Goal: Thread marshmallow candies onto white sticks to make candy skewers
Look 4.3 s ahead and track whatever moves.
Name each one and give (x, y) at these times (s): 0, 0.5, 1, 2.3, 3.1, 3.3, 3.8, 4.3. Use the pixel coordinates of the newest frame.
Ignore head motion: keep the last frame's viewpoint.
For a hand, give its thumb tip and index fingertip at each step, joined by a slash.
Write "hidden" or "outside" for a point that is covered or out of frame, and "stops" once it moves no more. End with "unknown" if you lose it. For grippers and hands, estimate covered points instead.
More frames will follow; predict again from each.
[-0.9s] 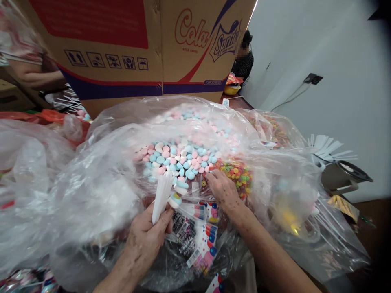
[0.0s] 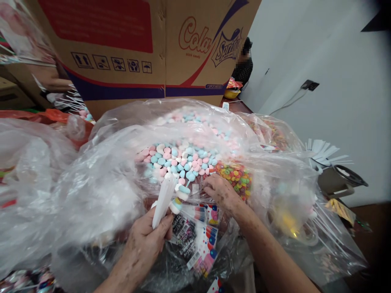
bundle of white sticks: (164, 200) (181, 205) (179, 205) (155, 203) (159, 201) (164, 202) (175, 205) (176, 205)
marshmallow candy skewer: (179, 200) (191, 206) (189, 204) (173, 198) (176, 198) (180, 199) (187, 202) (187, 202)
white and blue marshmallow pair: (183, 193) (195, 199) (193, 199) (175, 193) (179, 192) (183, 194) (190, 198) (190, 198)
small gummy ring: hidden (201, 189) (196, 192) (180, 185) (183, 185) (187, 186) (195, 191) (194, 192)
right hand: (206, 188)/(205, 192) (203, 188)/(203, 182) (202, 194)/(196, 191) (204, 179)/(199, 175) (205, 179)/(201, 182) (205, 181)/(200, 181) (203, 179)/(206, 177) (201, 182)/(200, 178)

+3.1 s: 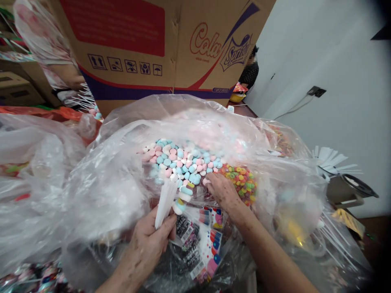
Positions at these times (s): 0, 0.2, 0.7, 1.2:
bundle of white sticks: (166, 202) (170, 203) (181, 207) (182, 206)
marshmallow candy skewer: (183, 199) (186, 201) (193, 204) (193, 205)
white and blue marshmallow pair: (185, 194) (189, 196) (196, 200) (196, 200)
small gummy ring: (190, 186) (193, 188) (201, 193) (200, 194)
right hand: (209, 182)/(206, 184) (209, 183)/(205, 184) (210, 182)/(213, 180) (208, 184)/(207, 181)

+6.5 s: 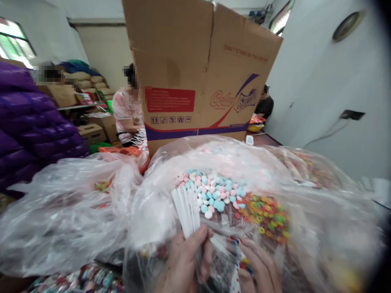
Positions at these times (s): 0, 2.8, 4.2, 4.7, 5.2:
bundle of white sticks: (188, 216) hidden hidden (243, 205) (191, 198)

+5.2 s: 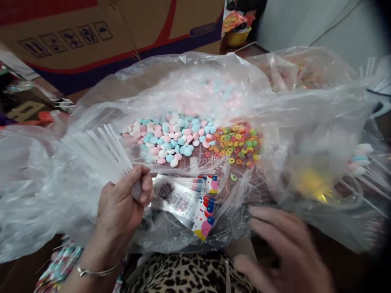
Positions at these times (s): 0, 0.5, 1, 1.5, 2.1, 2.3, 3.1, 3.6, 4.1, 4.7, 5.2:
bundle of white sticks: (110, 159) (104, 169) (127, 165) (139, 160) (144, 159) (143, 156) (145, 159) (136, 160) (134, 161) (160, 167) (174, 170)
marshmallow candy skewer: hidden hidden hidden hidden hidden hidden (161, 163) (156, 158) (153, 161) (171, 169) (186, 163)
stack of printed candy wrappers: (183, 202) (174, 193) (184, 191) (188, 192) stops
white and blue marshmallow pair: hidden hidden hidden hidden hidden hidden hidden hidden (180, 161) (193, 146) (194, 143)
left hand: (146, 167)/(149, 172) (132, 173)/(138, 178) (152, 169)/(158, 181) (152, 163)/(162, 174) (157, 161)/(166, 187) (157, 161)/(163, 185) (162, 165)/(171, 176) (156, 167)/(162, 185) (153, 168)/(158, 188) (167, 177)/(167, 193) (176, 180)/(175, 193)
right hand: (225, 249)/(228, 225) (194, 206)/(182, 198) (201, 180)/(201, 159) (190, 155)/(184, 154) (178, 155)/(174, 155) (188, 140)/(181, 141) (197, 156)/(192, 159) (188, 158)/(181, 160) (185, 161)/(179, 165) (190, 147)/(194, 144) (193, 142)/(196, 139)

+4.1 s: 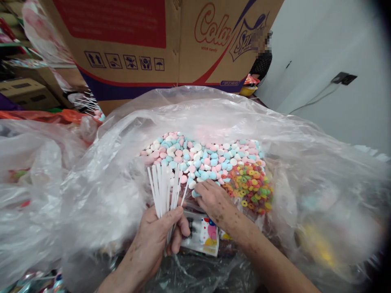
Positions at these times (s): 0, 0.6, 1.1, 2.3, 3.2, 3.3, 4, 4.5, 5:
bundle of white sticks: (164, 191) (184, 202) (197, 207) (190, 210) (185, 202) (186, 202) (192, 204) (203, 213) (199, 207)
marshmallow candy skewer: (184, 196) (197, 206) (211, 202) (207, 211) (199, 206) (201, 206) (204, 210) (213, 217) (210, 210)
white and blue marshmallow pair: (196, 193) (220, 186) (226, 185) (216, 196) (200, 204) (202, 204) (205, 208) (213, 217) (209, 211)
small gummy ring: hidden hidden hidden hidden hidden hidden hidden (230, 193) (218, 201)
left hand: (186, 206)/(185, 229) (193, 216)/(190, 235) (199, 220)/(197, 236) (204, 227)/(195, 250) (199, 217)/(193, 238) (201, 219)/(194, 239) (202, 222)/(195, 245) (205, 225)/(206, 237) (202, 220)/(198, 238)
right hand: (201, 195)/(195, 198) (219, 187)/(221, 184) (228, 186)/(227, 181) (223, 203)/(210, 190) (243, 199)/(241, 205) (242, 195)/(237, 201) (239, 198)/(234, 200) (230, 195)/(229, 190) (225, 203)/(217, 199)

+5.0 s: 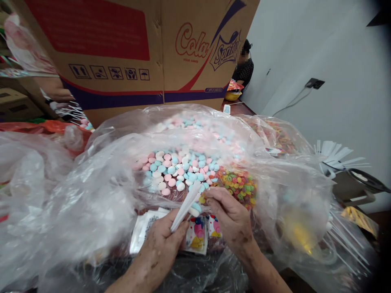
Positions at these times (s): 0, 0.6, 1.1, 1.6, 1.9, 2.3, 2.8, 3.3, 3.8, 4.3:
bundle of white sticks: (186, 207) (157, 200) (157, 200) (158, 200) (161, 201) (177, 210) (178, 212) (178, 209) (175, 207) (170, 205)
marshmallow candy skewer: (195, 209) (174, 199) (174, 198) (174, 198) (176, 200) (187, 212) (188, 214) (186, 212) (185, 208) (182, 209)
white and blue marshmallow pair: (195, 210) (173, 200) (173, 200) (174, 200) (176, 201) (186, 213) (187, 215) (185, 213) (184, 209) (180, 211)
small gummy ring: (202, 199) (177, 192) (177, 191) (178, 191) (180, 193) (191, 206) (192, 208) (190, 205) (189, 202) hidden
pink and blue marshmallow pair: hidden hidden hidden hidden (196, 195) (205, 187) (204, 188) (200, 188) (196, 191) (186, 202)
left hand: (189, 219)/(185, 237) (172, 213)/(165, 237) (170, 212)/(166, 233) (171, 214)/(167, 233) (173, 215)/(168, 235) (176, 224)/(171, 243) (179, 223)/(173, 242) (179, 221)/(177, 236) (179, 220)/(174, 241) (179, 219)/(172, 240)
right hand: (209, 201)/(201, 197) (204, 192)/(199, 192) (206, 190)/(198, 190) (201, 198)/(194, 200) (201, 197)/(194, 198) (203, 187)/(209, 184) (201, 190)/(206, 185) (198, 191)/(197, 185) (197, 195)/(193, 189) (190, 206)/(180, 197)

